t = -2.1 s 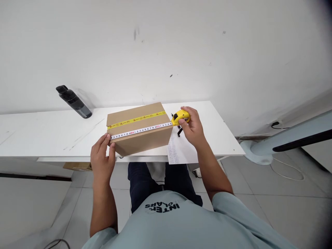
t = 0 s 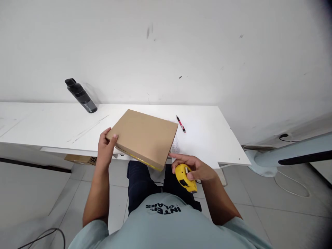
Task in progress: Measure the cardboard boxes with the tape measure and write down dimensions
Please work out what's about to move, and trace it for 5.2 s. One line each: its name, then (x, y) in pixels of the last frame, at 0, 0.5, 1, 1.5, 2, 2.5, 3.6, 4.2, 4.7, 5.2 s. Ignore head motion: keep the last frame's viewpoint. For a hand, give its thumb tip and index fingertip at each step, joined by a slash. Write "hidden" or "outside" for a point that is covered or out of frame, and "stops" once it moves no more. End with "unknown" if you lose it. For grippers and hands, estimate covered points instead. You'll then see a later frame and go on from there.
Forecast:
cardboard box with yellow tape: (143, 138) (134, 115) stops
yellow tape measure: (186, 177) (166, 178) (156, 163) (181, 125) (172, 126) (170, 124) (185, 185) (187, 137) (170, 113) (166, 112)
left hand: (117, 135)/(110, 130) (96, 143)/(101, 135) (137, 173)/(142, 170) (114, 145)/(114, 141) (118, 151)/(119, 142) (120, 153)/(121, 142) (191, 187)/(178, 160) (197, 145)/(189, 132) (176, 112)/(168, 109) (173, 111)/(166, 107)
right hand: (188, 180)/(169, 156) (168, 179)/(159, 157) (156, 166)/(157, 150) (180, 126)/(190, 110) (171, 129)/(174, 116) (169, 127)/(172, 111) (198, 189)/(183, 159) (220, 137)/(216, 132) (187, 117)/(188, 113) (180, 122)/(180, 117)

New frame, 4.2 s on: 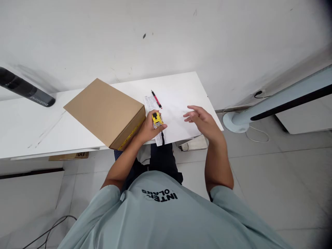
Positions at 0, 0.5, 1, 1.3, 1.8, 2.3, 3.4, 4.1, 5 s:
yellow tape measure: (157, 120) (139, 93) (134, 92) (133, 91) (137, 91) stops
red and black pen: (157, 99) (157, 99) (157, 109) (157, 86) (164, 101) (160, 104) (158, 104) (157, 104) (156, 105)
left hand: (167, 126)/(160, 113) (144, 92)/(138, 88) (141, 90)/(134, 86) (140, 88)/(133, 87) (142, 87)/(139, 91) (142, 89)/(139, 91) (134, 85)/(139, 91) stops
right hand: (189, 113)/(187, 107) (160, 94)/(161, 90) (153, 102)/(153, 96) (154, 93)/(156, 94) (149, 98)/(157, 106) (146, 105)/(153, 110) (147, 104)/(154, 110) (148, 104)/(154, 109) (150, 102)/(156, 108)

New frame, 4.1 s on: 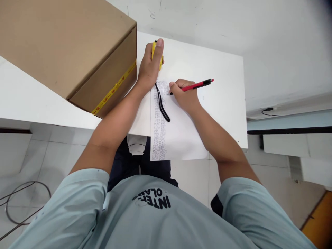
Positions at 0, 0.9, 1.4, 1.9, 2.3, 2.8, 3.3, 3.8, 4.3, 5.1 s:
cardboard box with yellow tape: (72, 48) (72, 48) (72, 48) (72, 48) (72, 48) (72, 48) (31, 57) (37, 104) stops
yellow tape measure: (157, 54) (158, 54) (155, 54) (152, 54) (175, 111) (107, 186) (147, 174) (133, 192) (200, 168) (186, 123)
red and black pen: (193, 86) (195, 86) (183, 86) (174, 67) (174, 75) stops
right hand: (168, 81)/(174, 93) (171, 79)/(177, 92) (183, 80)/(180, 73) (185, 78)/(182, 75) (181, 77)/(174, 78) (116, 180)/(107, 169) (161, 169)/(137, 162) (131, 231)/(136, 157) (181, 164)/(211, 124) (172, 135)/(203, 108)

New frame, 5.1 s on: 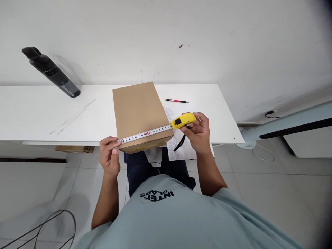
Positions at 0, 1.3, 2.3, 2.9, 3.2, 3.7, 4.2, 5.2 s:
cardboard box with yellow tape: (141, 117) (141, 117) (127, 115) (136, 120) stops
yellow tape measure: (184, 121) (164, 142) (189, 135) (179, 139) (168, 145) (201, 118) (186, 118) (187, 121)
left hand: (116, 149)/(121, 143) (156, 153)/(152, 149) (131, 143)/(127, 139) (143, 158)/(141, 152) (154, 155)/(160, 154) (78, 139)/(76, 136) (96, 142)/(97, 135) (102, 140)/(97, 142)
right hand: (180, 130)/(192, 115) (163, 152)/(165, 130) (190, 138)/(192, 129) (182, 144)/(181, 131) (171, 151)/(173, 138) (206, 121)/(211, 110) (193, 122)/(192, 111) (194, 124)/(193, 115)

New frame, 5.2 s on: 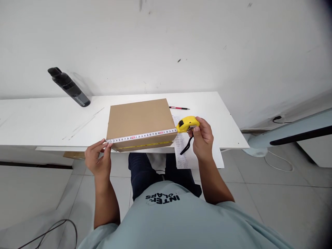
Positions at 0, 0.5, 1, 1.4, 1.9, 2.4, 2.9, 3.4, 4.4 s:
cardboard box with yellow tape: (141, 124) (141, 124) (141, 124) (141, 126) (142, 116) (138, 133) (145, 121) (142, 116) (143, 116)
yellow tape measure: (188, 124) (191, 133) (180, 152) (168, 164) (172, 152) (195, 166) (191, 154) (194, 149) (190, 141)
left hand: (110, 143)/(105, 145) (129, 161)/(119, 158) (160, 166)/(154, 156) (120, 148)/(107, 137) (119, 144)/(106, 138) (105, 126)/(97, 117) (128, 100)/(118, 94) (161, 140)/(165, 129) (130, 150)/(136, 145)
right hand: (195, 127)/(194, 119) (199, 135)/(198, 124) (187, 151)/(183, 138) (173, 156)/(171, 140) (176, 144)/(174, 119) (196, 152)/(178, 134) (191, 140)/(174, 129) (198, 139)/(188, 128) (187, 148)/(197, 128)

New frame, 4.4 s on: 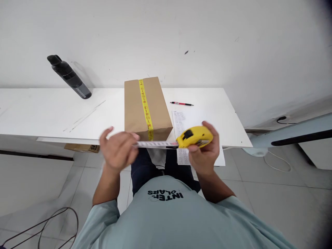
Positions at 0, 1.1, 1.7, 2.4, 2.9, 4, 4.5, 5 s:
yellow tape measure: (195, 137) (184, 113) (186, 114) (188, 132) (188, 158) (160, 157) (137, 170) (138, 170)
red and black pen: (182, 104) (182, 104) (182, 104) (182, 104) (182, 104) (202, 116) (203, 113) (202, 113)
left hand: (132, 144)/(138, 139) (131, 137)/(130, 123) (132, 134)/(129, 125) (143, 148)/(146, 150) (190, 173)/(186, 149) (157, 153)/(163, 147) (135, 165)/(140, 164) (137, 162)/(141, 164)
right hand: (191, 144)/(202, 124) (178, 119)/(189, 104) (180, 119)/(192, 104) (184, 139)/(192, 119) (188, 158)/(184, 149) (184, 112)/(191, 113) (190, 108)/(189, 118) (187, 110)/(192, 118)

